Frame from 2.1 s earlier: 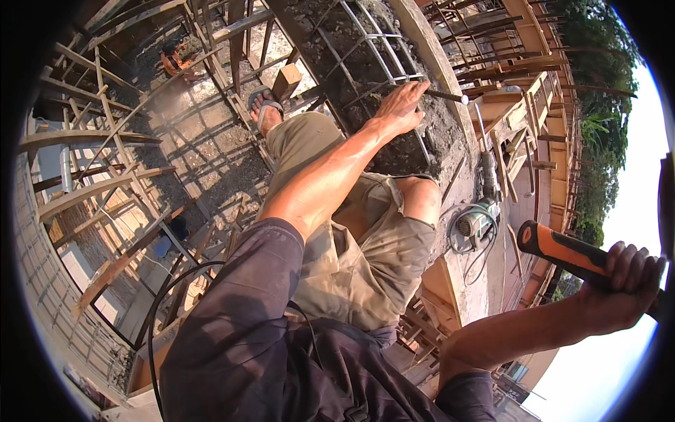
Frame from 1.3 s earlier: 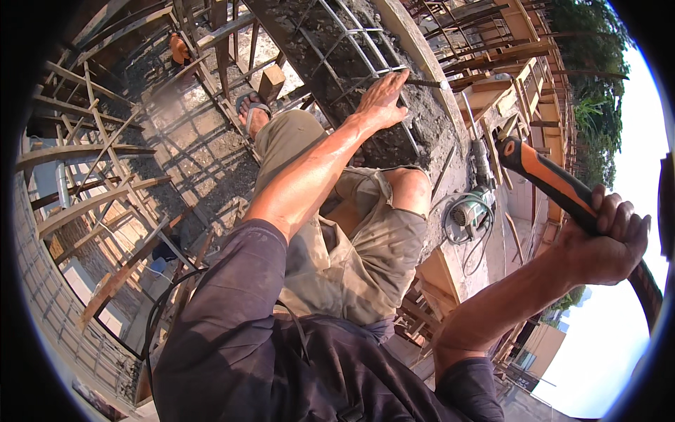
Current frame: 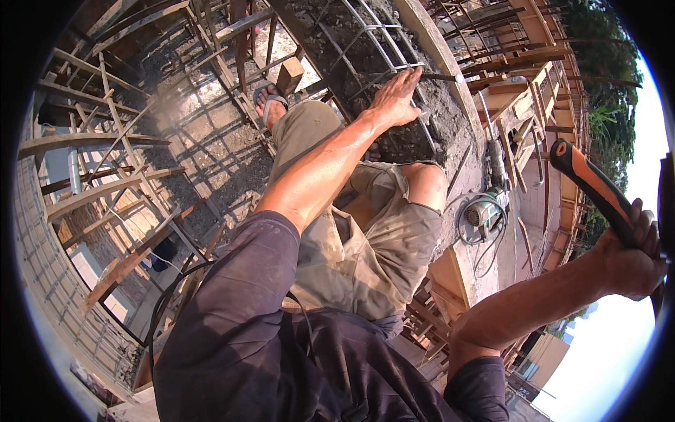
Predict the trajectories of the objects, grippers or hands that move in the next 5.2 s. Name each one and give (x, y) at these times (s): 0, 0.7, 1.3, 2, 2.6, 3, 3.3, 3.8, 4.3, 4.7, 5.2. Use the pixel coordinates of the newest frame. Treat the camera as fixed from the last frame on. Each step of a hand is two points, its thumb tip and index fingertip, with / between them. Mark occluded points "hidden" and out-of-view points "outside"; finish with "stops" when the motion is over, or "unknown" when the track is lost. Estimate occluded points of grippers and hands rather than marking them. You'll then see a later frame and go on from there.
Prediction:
hammer with orange and black handle: (626, 227) (644, 225) (638, 247) (633, 245) (583, 225) (461, 155) (560, 210) (416, 178) (632, 196) (481, 179) (435, 156)
left hand: (415, 111)/(416, 66) (414, 111)/(416, 70) (408, 108)/(411, 68) (368, 137)/(366, 132) (354, 126)/(353, 122) (354, 122)/(353, 120) (357, 127)/(355, 123) (351, 126)/(351, 121) (361, 124)/(359, 120) (358, 117)/(356, 113) (362, 110)/(359, 106)

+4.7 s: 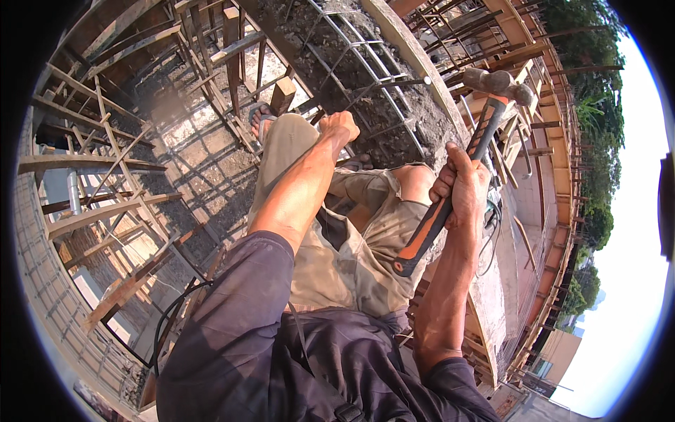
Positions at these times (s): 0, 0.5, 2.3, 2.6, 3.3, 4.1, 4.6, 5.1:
hammer with orange and black handle: (464, 169) (421, 155) (528, 166) (613, 164) (640, 180) (610, 167) (469, 145) (442, 171)
left hand: (347, 129)/(345, 126) (350, 123)/(348, 120) (343, 125)/(339, 122) (346, 124)/(343, 121) (332, 106)/(326, 96) (334, 109)/(329, 99) (334, 110)/(331, 100) (337, 106)/(331, 93)
right hand: (456, 146)/(462, 169) (426, 134)/(427, 150) (519, 134)/(520, 169) (605, 143)/(586, 146) (658, 179)/(648, 181) (623, 139)/(608, 156) (451, 120)/(459, 141) (433, 147)/(439, 160)

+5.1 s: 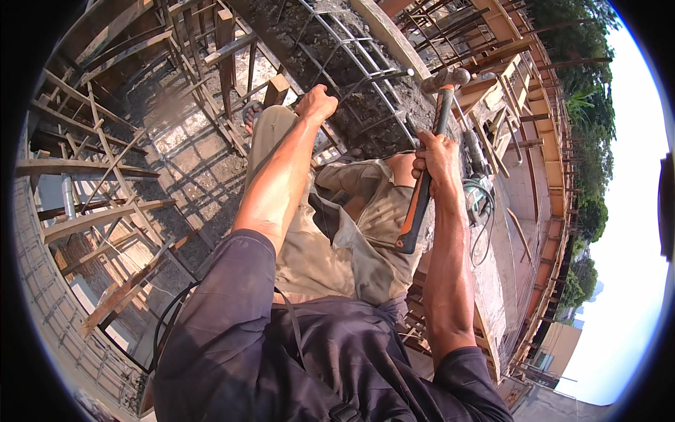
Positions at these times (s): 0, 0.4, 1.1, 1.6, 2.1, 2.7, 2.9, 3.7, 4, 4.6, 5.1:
hammer with orange and black handle: (432, 153) (455, 72) (481, 149) (454, 108) (418, 95) (322, 192) (317, 184) (315, 189) (315, 188) (308, 192) (308, 192)
left hand: (329, 101)/(323, 88) (323, 98)/(314, 84) (322, 95)/(314, 86) (324, 97)/(316, 90) (320, 104)/(315, 95) (274, 127)/(264, 122) (287, 128)/(277, 124) (295, 130)/(290, 127) stops
right hand: (423, 131)/(429, 143) (436, 61)/(437, 83) (466, 117)/(477, 145) (435, 93)/(448, 111) (403, 96)/(416, 116) (312, 170)/(321, 177) (307, 166)/(313, 171) (306, 166)/(302, 170) (304, 169)/(303, 172) (300, 174)/(299, 179) (297, 179)/(296, 187)

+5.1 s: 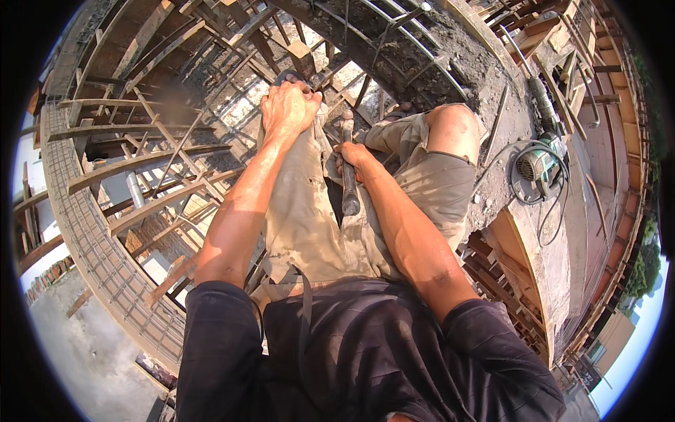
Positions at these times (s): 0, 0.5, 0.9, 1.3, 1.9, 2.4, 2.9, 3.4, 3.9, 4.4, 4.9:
hammer with orange and black handle: (348, 158) (348, 161) (347, 155) (421, 107) (482, 112) (518, 106) (477, 75) (475, 64) (481, 65) (463, 25) (442, 9)
left hand: (316, 96)/(304, 92) (318, 98)/(307, 93) (318, 98)/(309, 94) (316, 97)/(304, 93) (320, 96)/(309, 88) (326, 97)/(314, 89) (330, 91)/(317, 83) (328, 91)/(316, 83) (325, 92)/(315, 85) (329, 93)/(321, 86) (316, 89)/(311, 84)
right hand: (334, 146)/(334, 154) (337, 147)/(336, 158) (337, 146)/(336, 153) (400, 91)/(406, 101) (475, 82)/(476, 100) (510, 64)/(516, 85) (458, 69)/(472, 82) (454, 53)/(469, 64) (459, 60)/(476, 71) (442, 35)/(462, 48) (417, 25)/(445, 41)

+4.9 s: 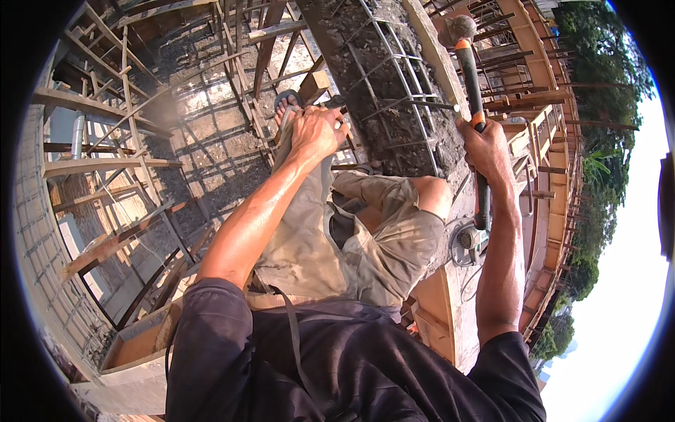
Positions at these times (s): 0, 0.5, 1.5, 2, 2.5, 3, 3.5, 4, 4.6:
hammer with orange and black handle: (479, 124) (491, 212) (428, 242) (425, 242) (424, 243) (426, 241) (463, 222) (506, 204) (501, 140)
left hand: (343, 127)/(336, 120) (435, 126)/(440, 94) (456, 104)/(441, 114) (456, 106)/(440, 113) (455, 106)/(440, 114) (458, 100)/(443, 110) (420, 104)/(419, 80) (330, 117)/(321, 101) (330, 114)/(322, 106)
right hand: (458, 127)/(468, 144) (470, 210)/(474, 228) (412, 244)/(412, 258) (410, 243)/(408, 253) (409, 243)/(408, 256) (413, 241)/(413, 255) (460, 212)/(452, 229) (497, 189)/(491, 205) (482, 136)/(483, 156)

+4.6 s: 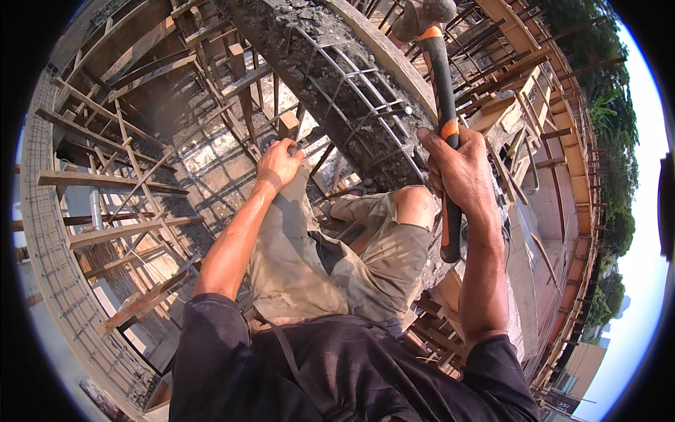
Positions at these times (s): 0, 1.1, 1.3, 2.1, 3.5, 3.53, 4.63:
hammer with orange and black handle: (449, 132) (481, 88) (456, 173) (419, 188) (443, 268) (445, 271) (468, 199)
steel chisel rod: (388, 114) (388, 114) (388, 114) (388, 114) (404, 112) (400, 111) (415, 116)
left hand: (299, 152)/(292, 146) (297, 151)/(293, 148) (297, 146)/(292, 144) (356, 137)/(349, 114) (425, 96)/(413, 124) (417, 88)/(407, 118) (437, 91)/(432, 113)
right hand: (424, 135)/(434, 155) (448, 94)/(457, 118) (448, 171)/(455, 183) (400, 203)/(407, 215) (423, 273)/(423, 280) (426, 274)/(424, 279) (454, 176)/(462, 197)

